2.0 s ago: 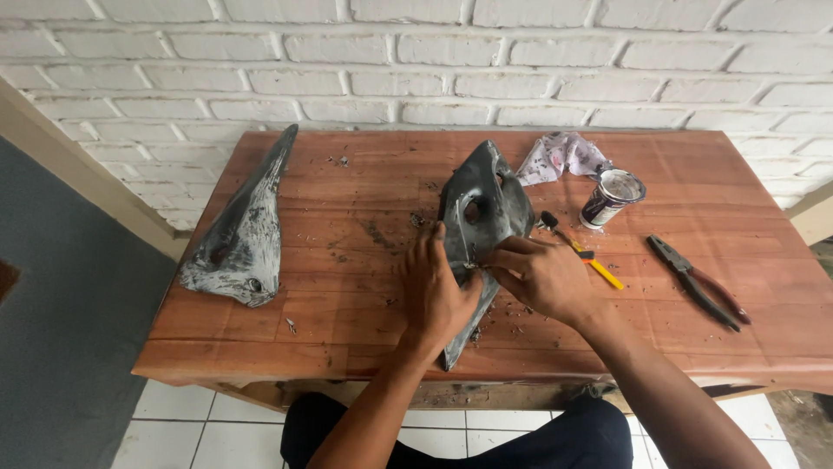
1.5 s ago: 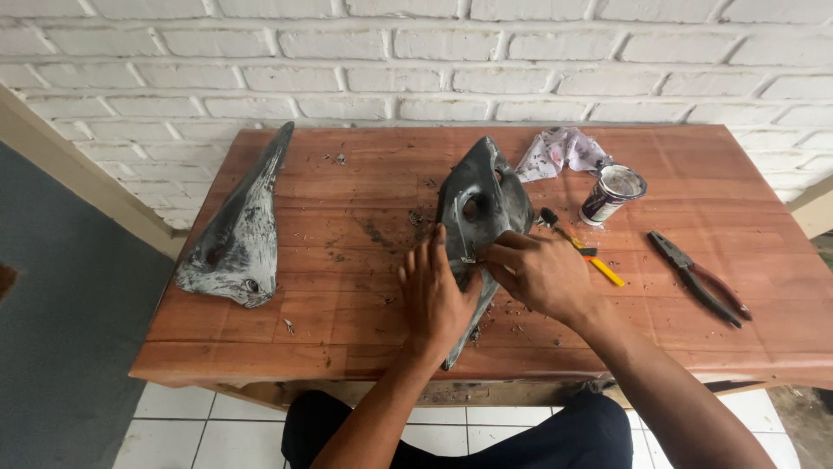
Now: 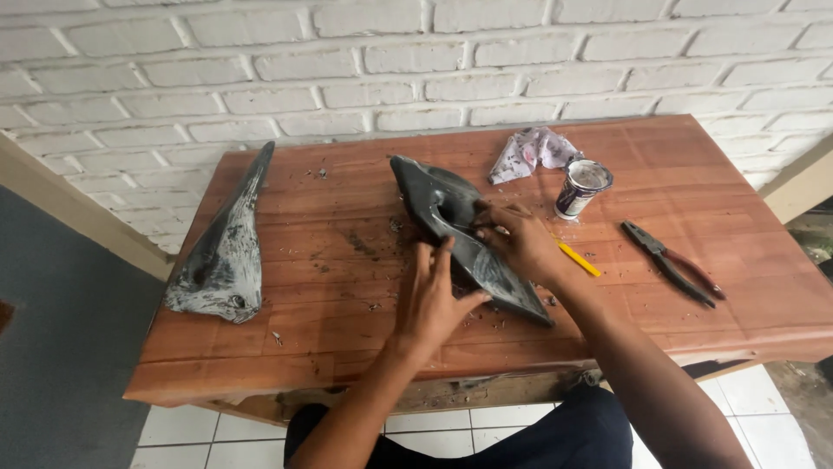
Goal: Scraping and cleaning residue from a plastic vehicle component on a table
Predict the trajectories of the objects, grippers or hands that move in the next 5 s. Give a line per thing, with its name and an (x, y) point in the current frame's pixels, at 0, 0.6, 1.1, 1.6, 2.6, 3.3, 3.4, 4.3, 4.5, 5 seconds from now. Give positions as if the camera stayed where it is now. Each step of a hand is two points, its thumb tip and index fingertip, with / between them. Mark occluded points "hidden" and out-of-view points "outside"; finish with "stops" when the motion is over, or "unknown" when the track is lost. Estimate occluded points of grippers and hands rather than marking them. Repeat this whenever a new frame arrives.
dark gray diamond-shaped plastic vehicle cover: (466, 237) (470, 228) (469, 224) (469, 220) (458, 226) (457, 226) (456, 225) (454, 220) (452, 216) (454, 212)
orange and black utility knife: hidden (604, 265) (597, 236) (583, 231) (555, 222) (545, 206) (540, 202) (533, 195) stops
left hand: (485, 301)/(450, 240) (484, 298)/(464, 233) (480, 286)/(463, 226) (462, 272)/(436, 184) (418, 197)/(403, 166) (421, 196)/(405, 162) (421, 196)/(406, 162) (424, 204)/(404, 166) (421, 202)/(404, 165) (420, 195)/(408, 163)
right hand: (477, 233)/(478, 225) (520, 276)/(513, 268) (514, 266)/(511, 264) (502, 277)/(500, 273) (474, 262)/(475, 263) (465, 243)/(469, 243) (462, 238)/(464, 238) (456, 232)/(458, 233) (451, 228)/(454, 229) (448, 221)/(450, 222)

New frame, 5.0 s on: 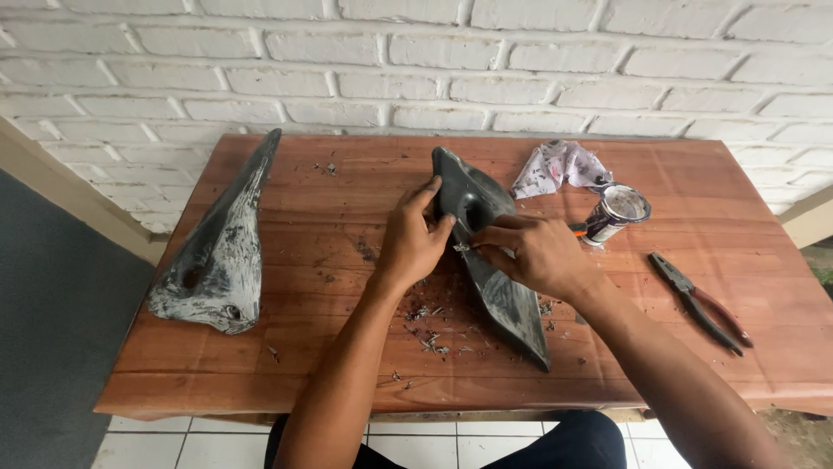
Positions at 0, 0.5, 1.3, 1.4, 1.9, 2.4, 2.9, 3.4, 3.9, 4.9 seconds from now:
dark gray diamond-shaped plastic vehicle cover: (484, 234) (484, 231) (482, 226) (484, 240) (497, 251) (473, 253) (483, 255) (480, 252) (477, 249) (485, 248)
orange and black utility knife: (577, 228) (574, 236) (567, 268) (573, 269) (601, 278) (631, 288) (631, 294) (628, 279) (629, 280) (637, 294)
left hand: (449, 213)/(437, 175) (449, 214)/(440, 176) (453, 220)/(438, 173) (453, 221)/(438, 175) (482, 308)/(483, 224) (476, 328)/(473, 257) (505, 330)/(499, 245) (513, 319)/(500, 241) (510, 308)/(503, 239) (517, 313)/(508, 238)
right hand: (479, 247)/(481, 247) (477, 243)/(478, 241) (479, 233)/(480, 229) (486, 232)/(482, 226) (531, 302)/(525, 288) (539, 291)/(530, 292) (538, 313)/(536, 308) (532, 312)/(523, 306) (530, 303)/(518, 299) (543, 309)/(537, 305)

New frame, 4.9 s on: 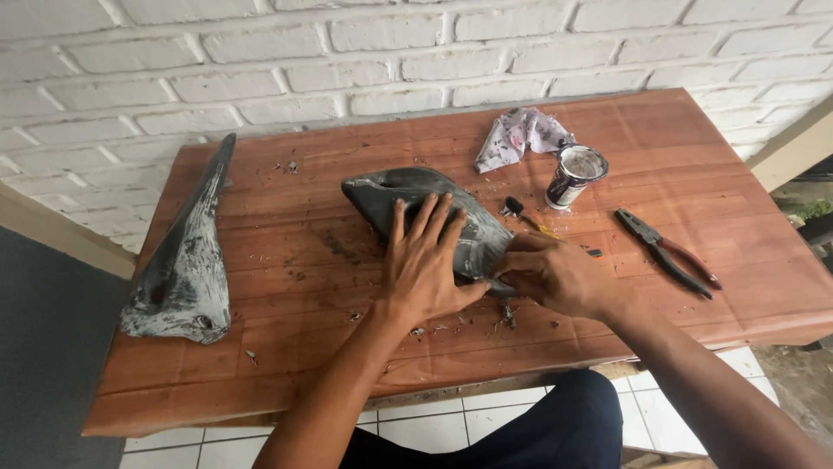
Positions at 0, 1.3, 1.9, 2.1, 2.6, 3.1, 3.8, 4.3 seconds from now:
orange and black utility knife: (594, 253) (591, 269) (594, 262) (592, 249) (595, 269) (591, 246) (590, 264) (588, 283)
left hand: (481, 287)/(464, 215) (474, 268)/(463, 213) (482, 269)/(465, 213) (482, 271)/(466, 213) (479, 259)/(466, 212) (480, 270)/(465, 213) (474, 262)/(464, 213) (479, 263)/(467, 214)
right hand: (506, 280)/(500, 277) (494, 263)/(484, 261) (501, 266)/(501, 264) (501, 265)/(499, 261) (496, 262)/(493, 254) (500, 265)/(496, 259) (492, 261)/(485, 254) (495, 258)/(496, 256)

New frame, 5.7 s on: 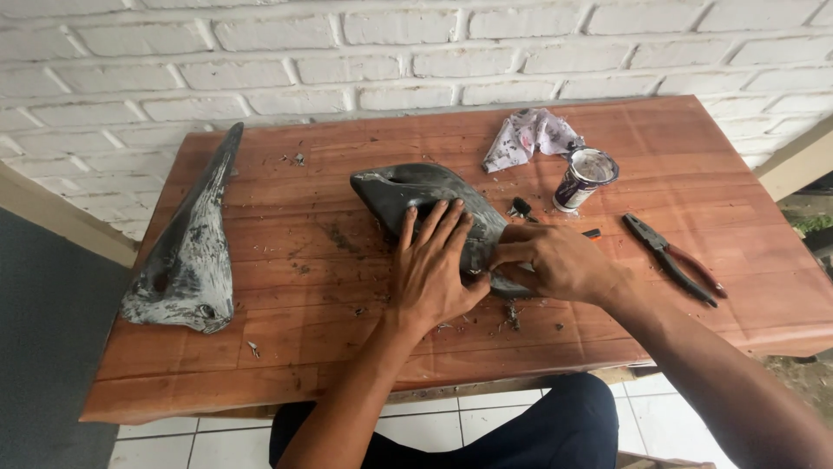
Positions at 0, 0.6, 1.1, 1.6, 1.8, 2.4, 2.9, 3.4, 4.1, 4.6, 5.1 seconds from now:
dark gray diamond-shaped plastic vehicle cover: (449, 224) (456, 223) (456, 222) (457, 219) (456, 224) (465, 228) (460, 239) (442, 237) (431, 233) stops
orange and black utility knife: (591, 234) (597, 257) (591, 236) (590, 241) (596, 256) (634, 255) (624, 246) (595, 254) (570, 215) (566, 210) (561, 209)
left hand: (485, 276)/(472, 217) (487, 281)/(475, 218) (487, 275)/(478, 215) (485, 265)/(481, 212) (470, 295)/(472, 220) (458, 285)/(468, 211) (449, 285)/(456, 210) (450, 288)/(460, 229) (465, 294)/(462, 222) (468, 289)/(461, 222) (466, 284)/(462, 222)
right hand: (500, 270)/(480, 266) (507, 273)/(497, 267) (500, 268)/(489, 264) (498, 261)/(488, 254) (507, 268)/(504, 258) (529, 283)/(529, 247) (522, 287)/(519, 238) (513, 268)/(499, 258) (494, 272)/(489, 272) (495, 272)/(482, 273) (488, 269)/(477, 270)

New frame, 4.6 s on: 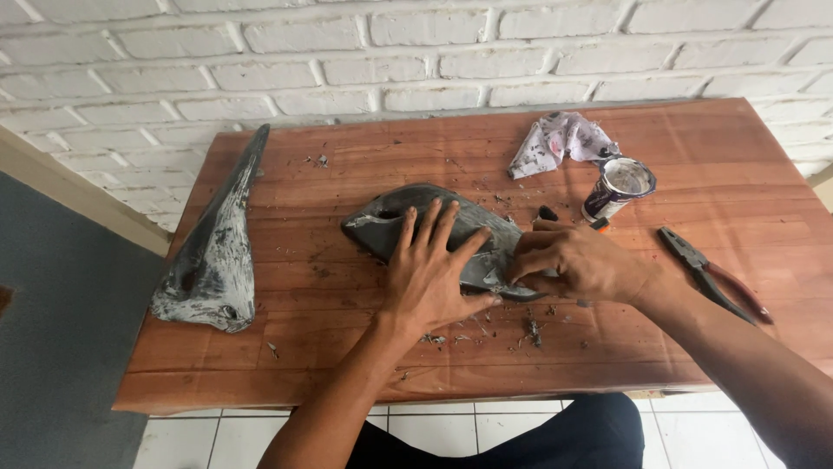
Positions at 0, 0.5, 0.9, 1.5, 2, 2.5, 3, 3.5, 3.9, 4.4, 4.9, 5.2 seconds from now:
orange and black utility knife: (599, 224) (594, 223) (596, 226) (594, 227) (600, 234) (594, 235) (599, 237) (591, 238) (593, 260) (615, 250) (619, 255) (620, 267)
left hand: (491, 301)/(486, 232) (489, 296)/(487, 232) (492, 294)/(485, 232) (489, 293)/(486, 231) (485, 300)/(485, 232) (484, 295)/(485, 232) (488, 298)/(487, 231) (486, 293)/(487, 231) (485, 290)/(487, 230) (495, 292)/(486, 221) (503, 287)/(485, 221) (498, 283)/(487, 221)
right hand: (520, 285)/(506, 285) (513, 281)/(501, 282) (516, 283)/(503, 285) (511, 281)/(497, 282) (517, 286)/(504, 284) (506, 281)/(492, 280) (510, 286)/(501, 283) (499, 286)/(499, 282) (492, 282)/(485, 274) (522, 279)/(517, 279) (523, 280)/(515, 277) (519, 275)/(505, 272)

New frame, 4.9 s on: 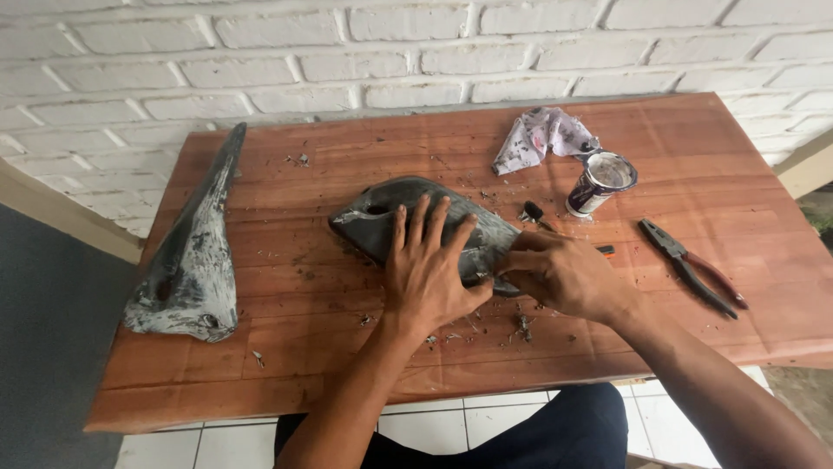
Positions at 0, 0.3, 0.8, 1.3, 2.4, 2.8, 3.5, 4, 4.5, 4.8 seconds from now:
orange and black utility knife: (604, 250) (605, 262) (600, 248) (599, 258) (596, 255) (597, 275) (602, 259) (597, 258) (598, 257) (593, 249)
left hand: (491, 285)/(472, 219) (486, 281)/(474, 220) (484, 286)/(475, 219) (479, 274)/(474, 219) (479, 278)/(474, 220) (476, 270)/(475, 222) (480, 276)/(475, 223) (477, 277)/(469, 217) (478, 290)/(461, 220) (478, 279)/(463, 217)
right hand: (510, 278)/(503, 274) (507, 273)/(493, 270) (508, 276)/(497, 275) (499, 270)/(489, 263) (495, 271)/(485, 263) (490, 270)/(487, 260) (502, 271)/(494, 265) (498, 272)/(487, 263) (502, 280)/(492, 274) (497, 274)/(481, 263)

